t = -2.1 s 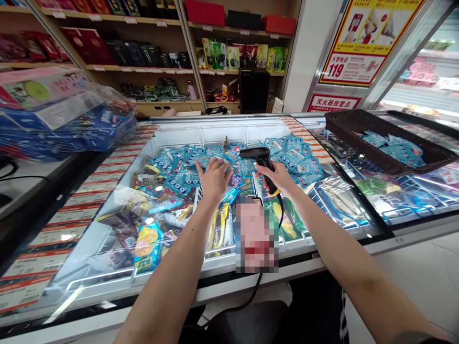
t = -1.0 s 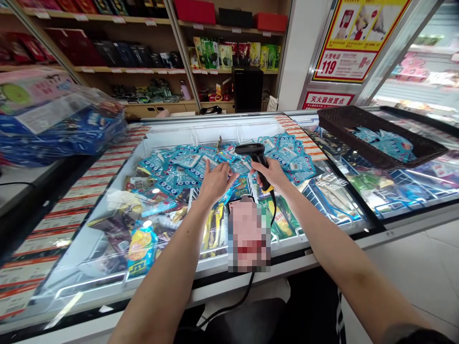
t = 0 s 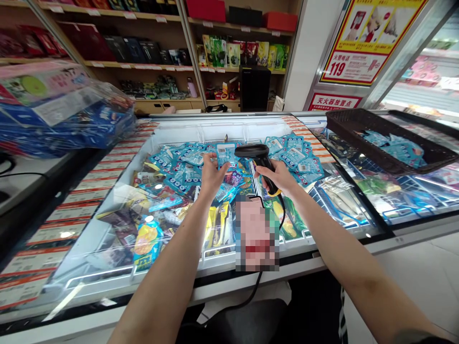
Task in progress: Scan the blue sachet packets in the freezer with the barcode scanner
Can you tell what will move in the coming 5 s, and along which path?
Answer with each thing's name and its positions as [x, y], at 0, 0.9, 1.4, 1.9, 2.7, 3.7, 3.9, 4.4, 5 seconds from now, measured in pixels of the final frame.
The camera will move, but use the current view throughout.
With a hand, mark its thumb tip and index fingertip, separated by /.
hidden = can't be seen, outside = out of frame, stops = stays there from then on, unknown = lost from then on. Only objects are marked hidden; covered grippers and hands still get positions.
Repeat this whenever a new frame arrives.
black barcode scanner: [262, 161] [258, 163] [261, 159] [267, 156] [277, 151] [279, 150] [278, 150] [274, 152] [266, 156]
blue sachet packet: [232, 159] [226, 153] [223, 150] [214, 155] hidden hidden hidden hidden hidden
blue sachet packet: hidden hidden hidden hidden hidden [262, 165] [259, 165] [240, 151] [237, 150]
right hand: [257, 168]/[259, 171] [254, 172]/[253, 172] [258, 167]/[259, 171] [263, 161]/[265, 166] [271, 154]/[272, 160] [273, 152]/[274, 160] [272, 153]/[274, 159] [270, 157]/[270, 162] [263, 166]/[263, 170]

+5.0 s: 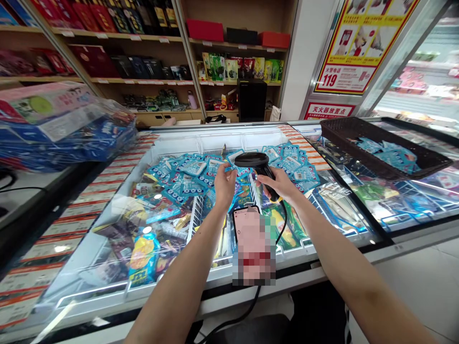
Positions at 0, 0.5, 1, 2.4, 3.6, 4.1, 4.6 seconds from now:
black barcode scanner: [261, 167] [262, 167] [258, 170] [269, 164] [274, 159] stops
blue sachet packet: [234, 161] [233, 161] [224, 159] [202, 167] hidden hidden hidden
left hand: [236, 171]/[233, 166] [234, 170]/[230, 165] [222, 169]/[218, 165] [205, 165]/[199, 157] [242, 162]/[240, 156] [251, 163]/[248, 162] unknown
right hand: [258, 177]/[259, 180] [260, 175]/[261, 181] [256, 182]/[257, 183] [266, 167]/[265, 172] [269, 162]/[270, 167] stops

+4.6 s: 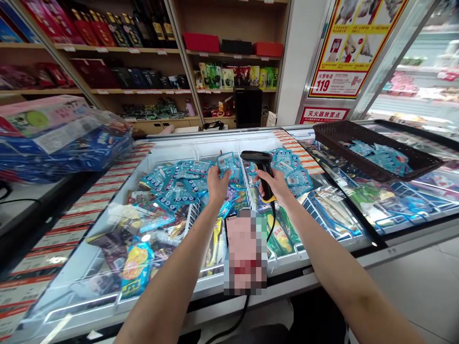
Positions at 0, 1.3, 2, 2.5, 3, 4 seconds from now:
black barcode scanner: [263, 166] [247, 176] [245, 177] [245, 177] [245, 177] [249, 175]
blue sachet packet: hidden [217, 169] [216, 170] [217, 170] [216, 170] [191, 174]
right hand: [259, 171]/[259, 174] [243, 186]/[245, 187] [242, 187]/[245, 190] [241, 187]/[243, 188] [241, 187]/[243, 188] [245, 184]/[248, 186]

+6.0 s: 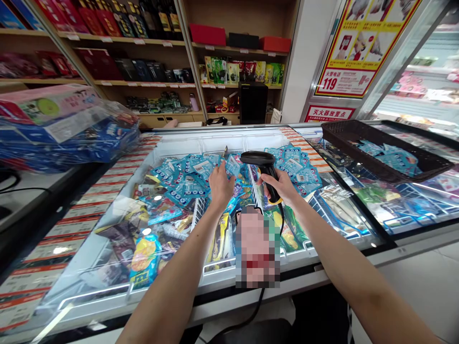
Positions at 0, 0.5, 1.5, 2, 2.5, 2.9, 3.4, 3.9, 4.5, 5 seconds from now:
black barcode scanner: [265, 167] [264, 168] [261, 170] [274, 163] [280, 162] [282, 161] [290, 160] [296, 155] [291, 157] [279, 163]
blue sachet packet: [232, 167] [228, 163] [228, 163] [219, 158] [213, 160] hidden hidden hidden hidden hidden
blue sachet packet: hidden hidden hidden hidden hidden hidden [269, 161] [271, 159] [259, 159] [243, 161]
left hand: [234, 175]/[226, 162] [229, 173]/[222, 166] [229, 173]/[221, 165] [217, 169]/[209, 155] [227, 176]/[228, 168] [227, 174]/[230, 167] [242, 171]/[246, 168] [264, 160]/[256, 165] [257, 168]/[249, 165] [242, 174]/[238, 165]
right hand: [263, 175]/[264, 179] [262, 177]/[261, 184] [259, 181]/[260, 184] [269, 168]/[270, 172] [276, 166]/[275, 169] [278, 165]/[278, 168] [286, 163]/[284, 167] [292, 159]/[289, 163] [287, 161]/[285, 164] [275, 171]/[276, 174]

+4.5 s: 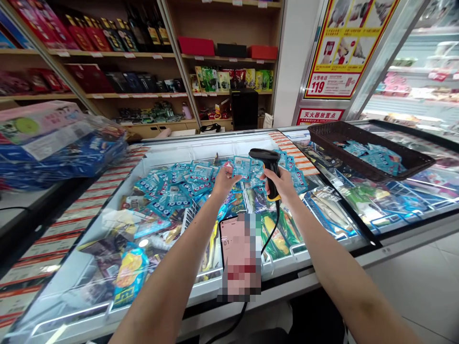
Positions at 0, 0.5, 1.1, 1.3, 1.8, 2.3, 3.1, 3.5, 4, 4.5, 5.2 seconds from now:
black barcode scanner: [270, 164] [258, 171] [251, 177] [252, 177] [249, 179] [248, 180] [253, 176] [253, 177] [255, 176] [263, 171] [271, 167]
blue sachet packet: [242, 167] [224, 171] [223, 174] [220, 173] [220, 174] [220, 173] [198, 171] [192, 175] [189, 173] hidden hidden
left hand: [242, 176]/[234, 173] [225, 183]/[222, 174] [223, 185]/[220, 176] [220, 185]/[217, 175] [220, 185]/[217, 174] [220, 185]/[217, 175] [196, 180]/[193, 169] [199, 186]/[200, 173] [212, 188]/[208, 174] [215, 187]/[216, 175] [253, 190]/[253, 177]
right hand: [265, 169]/[266, 171] [253, 180]/[256, 182] [248, 187]/[251, 191] [247, 187]/[251, 190] [245, 189]/[248, 194] [245, 191]/[248, 194] [250, 185]/[253, 188] [250, 185]/[253, 188] [251, 184]/[255, 188] [259, 176]/[262, 180] [265, 170]/[267, 175]

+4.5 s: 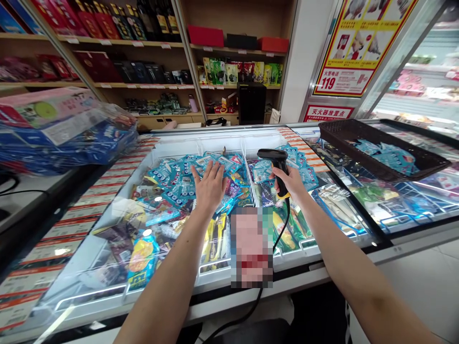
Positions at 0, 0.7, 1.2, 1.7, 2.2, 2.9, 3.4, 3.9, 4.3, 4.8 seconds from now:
black barcode scanner: [278, 164] [285, 160] [283, 160] [275, 165] [268, 167] [263, 173] [264, 171] [272, 166] [280, 161] [307, 151]
blue sachet packet: hidden [263, 172] [249, 177] [236, 172] [225, 167] [225, 166] [225, 165] [210, 164] [207, 164] [205, 162]
left hand: [228, 178]/[228, 166] [264, 183]/[264, 170] [240, 181]/[246, 174] [234, 175]/[224, 163] [227, 174]/[220, 164] [227, 174]/[219, 166] [226, 173]/[218, 164] [208, 168]/[202, 158] [225, 178]/[222, 166] [224, 179]/[223, 168]
right hand: [273, 168]/[275, 173] [280, 163]/[281, 168] [278, 164]/[278, 168] [271, 170]/[272, 175] [265, 177]/[267, 182] [261, 185]/[262, 188] [262, 182]/[263, 185] [269, 173]/[269, 176] [276, 167]/[276, 172] [303, 155]/[300, 160]

